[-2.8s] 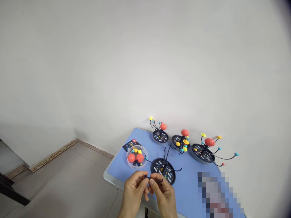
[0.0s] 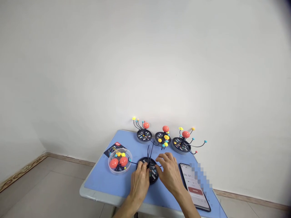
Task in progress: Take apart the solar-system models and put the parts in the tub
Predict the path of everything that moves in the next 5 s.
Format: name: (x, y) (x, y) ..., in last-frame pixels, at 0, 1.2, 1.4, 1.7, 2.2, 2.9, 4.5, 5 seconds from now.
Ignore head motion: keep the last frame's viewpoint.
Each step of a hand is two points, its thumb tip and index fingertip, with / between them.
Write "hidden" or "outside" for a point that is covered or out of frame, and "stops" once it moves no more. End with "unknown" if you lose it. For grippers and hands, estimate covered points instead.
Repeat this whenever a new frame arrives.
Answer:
curved black rod: (160, 166) hidden hidden hidden (156, 167) (159, 186) (164, 180) (136, 160)
left hand: (145, 168)/(148, 163) (146, 165)/(148, 165) (147, 165)/(148, 165) (146, 165)/(148, 165) (153, 168)/(155, 166) (148, 184)/(149, 185) (140, 195)/(142, 198) (114, 158)/(118, 159)
right hand: (158, 163)/(155, 163) (154, 161)/(152, 167) (155, 161)/(152, 166) (156, 158)/(153, 164) (158, 166)/(153, 170) (156, 186)/(152, 193) (166, 181)/(157, 189) (139, 161)/(139, 173)

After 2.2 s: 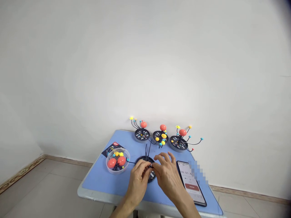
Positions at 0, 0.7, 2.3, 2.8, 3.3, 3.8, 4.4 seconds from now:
curved black rod: (152, 165) (155, 184) (160, 177) (134, 158) hidden hidden hidden
left hand: (150, 166)/(152, 164) (144, 183)/(146, 183) (137, 193)/(139, 196) (112, 158)/(115, 159) (113, 157)/(116, 156) (118, 158)/(120, 157) (138, 170)/(139, 171)
right hand: (155, 164)/(150, 168) (152, 184)/(149, 191) (162, 179)/(154, 187) (136, 160)/(136, 172) unknown

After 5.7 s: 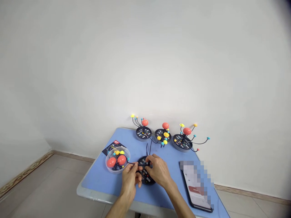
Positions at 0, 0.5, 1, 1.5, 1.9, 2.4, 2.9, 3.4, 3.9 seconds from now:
curved black rod: (147, 149) (147, 149) (147, 149) (147, 149) (147, 149) (147, 149) (147, 149) (157, 152) (155, 152)
left hand: (141, 161)/(137, 166) (141, 162)/(137, 164) (140, 162)/(136, 164) (141, 161)/(136, 163) (140, 161)/(137, 166) (141, 173)/(142, 168) (144, 167)/(146, 168) (145, 166)/(147, 166) (149, 166)/(150, 169)
right hand: (149, 166)/(146, 163) (149, 166)/(145, 165) (149, 166)/(145, 166) (151, 167)/(147, 167) (151, 168)/(148, 169) (152, 169)/(149, 169) (152, 169)/(148, 170) (154, 170)/(152, 166) (153, 160)/(153, 167)

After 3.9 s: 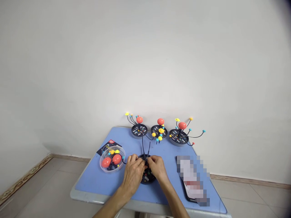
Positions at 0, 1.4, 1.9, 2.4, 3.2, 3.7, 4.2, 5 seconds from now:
curved black rod: (149, 149) (115, 211) outside (66, 179) hidden hidden hidden hidden
long curved black rod: (124, 162) (124, 162) (124, 162) (124, 162) (124, 162) (124, 162) (124, 162) (129, 154)
straight black arm connector: (147, 159) (138, 201) outside (127, 183) hidden hidden hidden hidden
left hand: (144, 163)/(145, 166) (131, 185)/(132, 189) (102, 206)/outside (97, 169)/(98, 176) (108, 157)/(112, 157) (108, 154)/(111, 150) (135, 172)/(141, 166) (140, 168)/(144, 170)
right hand: (148, 157)/(148, 165) (137, 206)/(144, 210) unknown

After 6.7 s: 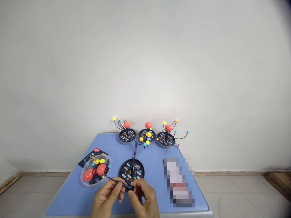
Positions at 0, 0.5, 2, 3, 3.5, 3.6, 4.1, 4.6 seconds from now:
long curved black rod: (110, 178) (110, 180) (92, 185) (68, 167) (92, 168) (94, 168) hidden hidden
straight black arm connector: (126, 186) (126, 185) (109, 193) hidden hidden hidden hidden hidden
left hand: (123, 182)/(124, 182) (113, 177)/(116, 178) (93, 175)/(97, 184) (69, 165)/(69, 175) (95, 171)/(87, 181) (94, 170)/(88, 181) (99, 167)/(93, 178) (129, 172)/(131, 169)
right hand: (129, 190)/(128, 190) (133, 187)/(131, 188) (112, 197)/(110, 198) unknown

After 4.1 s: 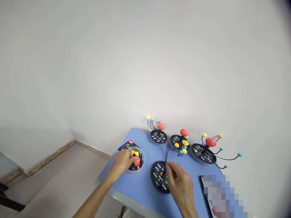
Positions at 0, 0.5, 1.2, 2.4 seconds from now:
long curved black rod: (166, 152) (166, 152) (159, 151) (156, 151)
left hand: (135, 156)/(131, 164) (162, 172)/(163, 171) (160, 173)/(162, 177) (160, 176)/(161, 176)
right hand: (168, 165)/(165, 166) (172, 170)/(164, 171) (161, 164)/(162, 168) (162, 165)/(164, 168)

